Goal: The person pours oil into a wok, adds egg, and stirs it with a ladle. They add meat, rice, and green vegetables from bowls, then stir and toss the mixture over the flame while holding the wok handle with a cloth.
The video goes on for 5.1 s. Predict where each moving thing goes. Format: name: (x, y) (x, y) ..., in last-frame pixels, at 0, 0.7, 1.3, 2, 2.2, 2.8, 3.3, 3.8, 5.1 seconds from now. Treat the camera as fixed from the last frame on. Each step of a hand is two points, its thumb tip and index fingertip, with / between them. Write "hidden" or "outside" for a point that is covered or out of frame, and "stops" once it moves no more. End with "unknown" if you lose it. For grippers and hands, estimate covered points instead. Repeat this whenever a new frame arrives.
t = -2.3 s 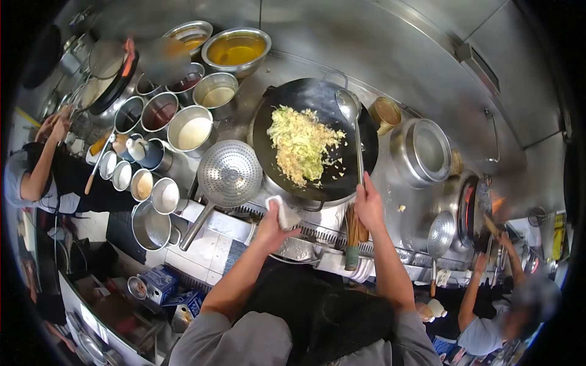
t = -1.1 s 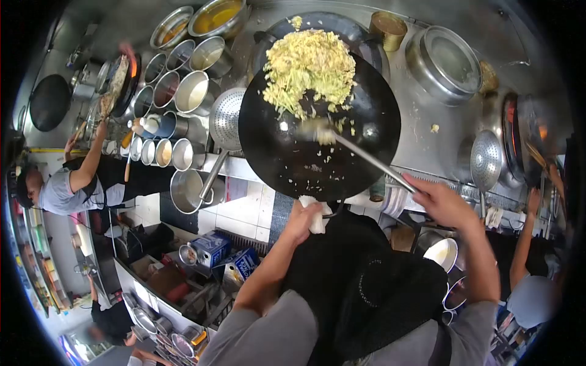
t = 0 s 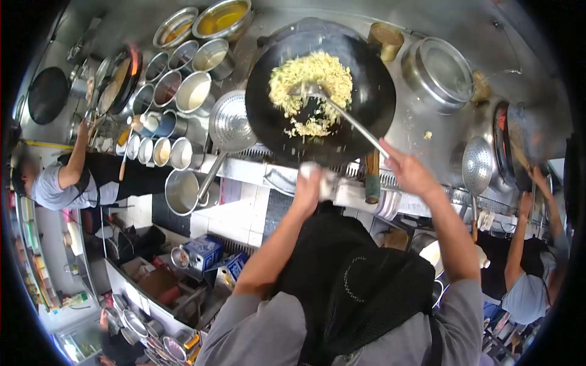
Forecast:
black wok: (320, 99) (320, 103) (320, 122) (322, 95) (319, 95) (304, 65) stops
metal ladle with wooden handle: (353, 122) (358, 141) (365, 143) (360, 117) (371, 122) (338, 10) (254, 57) (329, 61) (276, 33)
white cloth: (319, 180) (315, 158) (317, 209) (319, 170) (309, 183) (307, 134) (311, 135) (312, 137) (304, 134)
fried rice with egg and vegetables: (311, 89) (308, 98) (313, 77) (313, 89) (307, 75) (277, 62) (254, 44) (270, 49) (260, 51)
left hand: (317, 168)/(318, 168) (318, 157)/(321, 160) (317, 185)/(316, 180) (317, 160)/(318, 159) (314, 169)/(309, 159) (312, 124)/(312, 120) (313, 124)/(309, 124) (313, 125)/(308, 127) (308, 127)/(307, 125)
right hand: (394, 165)/(387, 144) (413, 179)/(403, 164) (405, 178)/(398, 158) (401, 155)/(391, 135) (409, 147)/(394, 140) outside (233, 68)/(257, 64) (341, 18)/(349, 36) (257, 18)/(274, 29)

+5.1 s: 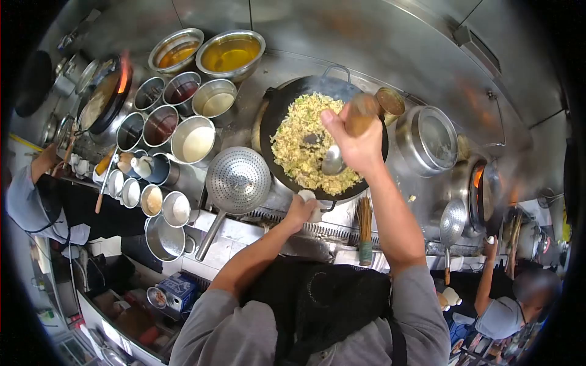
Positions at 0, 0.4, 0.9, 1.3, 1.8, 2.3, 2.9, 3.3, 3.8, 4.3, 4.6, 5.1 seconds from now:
black wok: (320, 137) (324, 138) (324, 137) (325, 137) (322, 137) (332, 196) (332, 180) (324, 148) (328, 142) (327, 139) (326, 138) (320, 141)
metal ladle with wooden handle: (344, 139) (365, 189) (375, 143) (381, 141) (377, 126) (429, 226) (394, 215) (381, 170) (366, 173) (407, 149) (389, 146) (363, 133)
white cloth: (310, 204) (309, 204) (310, 206) (311, 206) (311, 207) (316, 259) (322, 246) (319, 211) (315, 208) stops
fried rice with egg and vegetables: (311, 144) (325, 135) (324, 129) (321, 135) (331, 152) (348, 203) (337, 188) (348, 193) (330, 156) (324, 138) (317, 141) (318, 156)
left hand: (315, 199)/(313, 194) (318, 201)/(311, 194) (317, 202)/(317, 198) (317, 201)/(318, 198) (318, 196)/(317, 193) (322, 235)/(325, 231) (323, 238)/(324, 235) (322, 201)/(322, 198) (321, 203)/(320, 197) (319, 202)/(317, 195) (316, 201)/(317, 197) (315, 200)/(313, 194)
right hand: (327, 113)/(341, 131) (345, 164)/(357, 179) (409, 116)/(406, 129) (410, 95)/(409, 112) (378, 73)/(384, 94) (445, 179)/(446, 198) (393, 205)/(393, 215) (415, 139)/(409, 158) (395, 160)/(395, 175) (438, 116)/(433, 133) (418, 103)/(417, 121) (354, 104)/(363, 123)

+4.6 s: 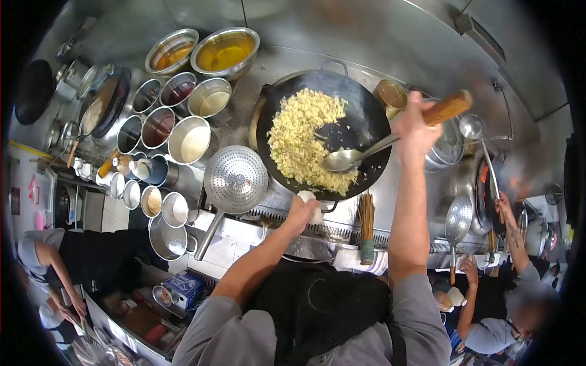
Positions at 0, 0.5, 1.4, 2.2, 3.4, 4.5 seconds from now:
black wok: (323, 135) (318, 137) (326, 136) (321, 135) (321, 167) (321, 136)
metal ladle with wooden handle: (385, 142) (351, 129) (393, 150) (367, 118) (410, 206) (393, 142)
white cloth: (311, 206) (311, 204) (307, 205) (307, 204) (310, 255) (309, 207)
fried rice with egg and vegetables: (307, 139) (303, 156) (313, 132) (312, 152) (335, 162) (316, 135)
left hand: (314, 200)/(315, 195) (313, 198)/(312, 192) (312, 198)/(311, 190) (313, 194)/(312, 191) (315, 239)/(315, 231) (314, 200)/(312, 190)
right hand: (415, 94)/(415, 114) (339, 98)/(351, 118) (418, 118)/(415, 134) (366, 61)/(370, 79) (429, 182)/(423, 197) (423, 114)/(422, 132)

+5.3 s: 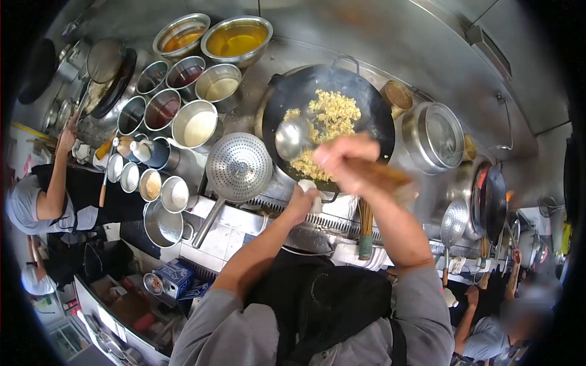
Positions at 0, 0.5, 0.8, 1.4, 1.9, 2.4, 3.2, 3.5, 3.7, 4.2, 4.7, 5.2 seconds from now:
black wok: (328, 127) (329, 128) (329, 128) (327, 131) (332, 173) (329, 175) (330, 129) (330, 129) (330, 133) (332, 161) (322, 182) (326, 182)
metal ladle with wooden handle: (330, 161) (397, 163) (408, 147) (362, 164) (394, 225) (449, 220) (346, 193) (339, 190) (374, 189) (364, 198) (358, 217) (362, 238)
white cloth: (311, 195) (310, 196) (309, 196) (306, 197) (319, 244) (310, 253) (315, 194) (315, 194) (314, 199) (317, 235) (300, 261) (306, 247)
fried rice with egg and vegetables: (326, 126) (332, 121) (330, 113) (322, 128) (331, 196) (358, 163) (319, 148) (321, 148) (319, 155) (337, 150) (329, 151) (327, 159)
left hand: (316, 189)/(311, 180) (316, 187)/(312, 178) (316, 190)/(314, 181) (310, 195)/(309, 190) (320, 235)/(317, 222) (318, 237)/(314, 225) (323, 185)/(320, 184) (324, 187)/(323, 185) (322, 187)/(322, 184) (321, 226)/(319, 221) (311, 245)/(311, 236) (314, 234)/(314, 230)
right hand: (323, 138)/(342, 151) (409, 133)/(408, 153) (434, 114)/(432, 130) (400, 144)/(396, 159) (420, 218)/(410, 233) (474, 202)/(466, 214) (368, 225)/(362, 208) (369, 235)/(367, 213) (392, 241)/(392, 222) (389, 244)/(388, 223) (389, 258)/(386, 235) (396, 271)/(392, 246)

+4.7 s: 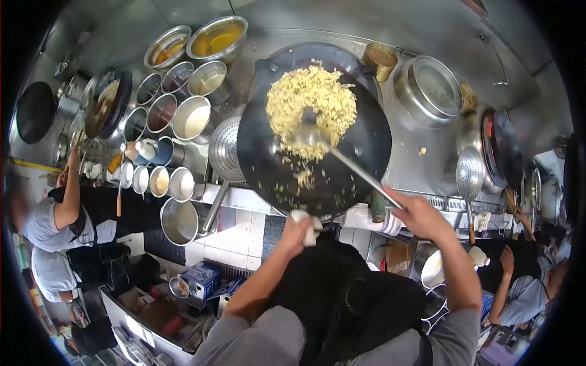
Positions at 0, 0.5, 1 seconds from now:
black wok: (314, 143) (314, 138) (307, 122)
metal ladle with wooden handle: (353, 166) (359, 184) (358, 148)
white cloth: (307, 227) (307, 208) (294, 190)
fried rice with egg and vegetables: (310, 108) (307, 113) (295, 122)
left hand: (314, 208)/(314, 200) (312, 193)/(312, 189) (301, 183)/(300, 177)
right hand: (395, 206)/(387, 179) (405, 217)/(393, 187) (370, 211)/(378, 186)

